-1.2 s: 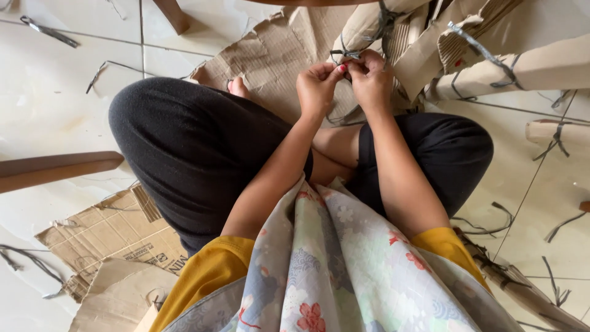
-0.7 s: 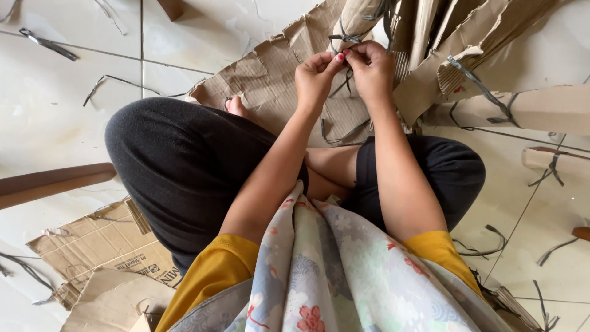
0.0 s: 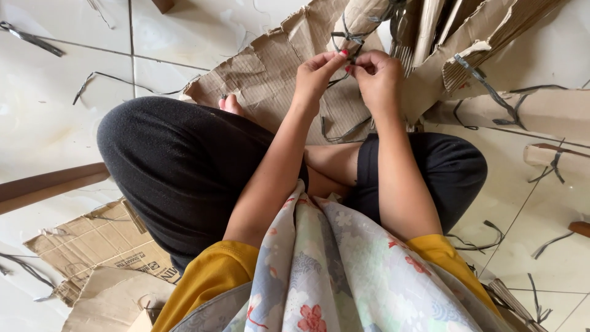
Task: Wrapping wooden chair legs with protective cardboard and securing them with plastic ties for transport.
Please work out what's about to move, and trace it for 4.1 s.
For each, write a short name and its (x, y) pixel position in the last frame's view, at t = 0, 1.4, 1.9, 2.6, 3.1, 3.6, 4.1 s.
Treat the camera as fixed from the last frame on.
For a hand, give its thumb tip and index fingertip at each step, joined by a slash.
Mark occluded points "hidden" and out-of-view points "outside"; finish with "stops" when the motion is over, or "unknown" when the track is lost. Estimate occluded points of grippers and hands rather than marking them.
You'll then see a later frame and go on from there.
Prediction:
dark plastic tie string: (351, 59) (351, 61) (342, 62) (333, 61) (338, 53) (342, 49) (346, 56)
left hand: (347, 53)/(345, 64) (346, 63)/(346, 60) (310, 57)/(312, 55) (306, 45)/(304, 47) (293, 34)/(302, 47) (333, 56)/(333, 61) (340, 51)/(340, 54)
right hand: (345, 65)/(351, 66) (345, 69)/(354, 58) (358, 73)/(356, 68) (365, 86)/(347, 82) (362, 62)/(355, 64) (363, 62)/(358, 67) (349, 77)/(349, 80)

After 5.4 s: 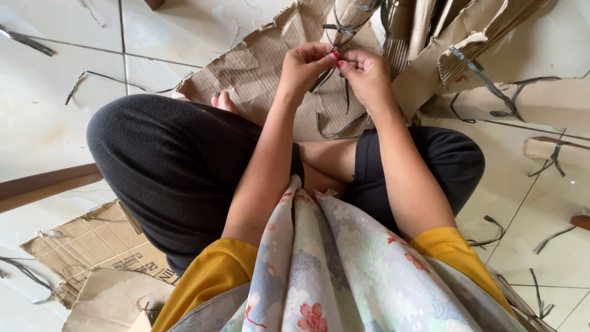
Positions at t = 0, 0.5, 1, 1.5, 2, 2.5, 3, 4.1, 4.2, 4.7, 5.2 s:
left hand: (337, 56)/(335, 52) (337, 57)/(336, 53) (339, 57)/(335, 54) (337, 60)/(334, 50) (336, 51)/(337, 52) (333, 56)/(332, 55) (331, 60)/(333, 50) (334, 57)/(335, 55) (332, 56)/(332, 55) (321, 49)/(323, 48) (322, 57)/(321, 45)
right hand: (339, 64)/(337, 55) (340, 58)/(339, 59) (345, 59)/(343, 57) (339, 53)/(340, 48) (336, 53)/(336, 43) (334, 46)/(347, 37) (345, 47)/(353, 39) (345, 48)/(351, 37) (344, 49)/(349, 40) (342, 55)/(350, 44) (358, 55)/(359, 33)

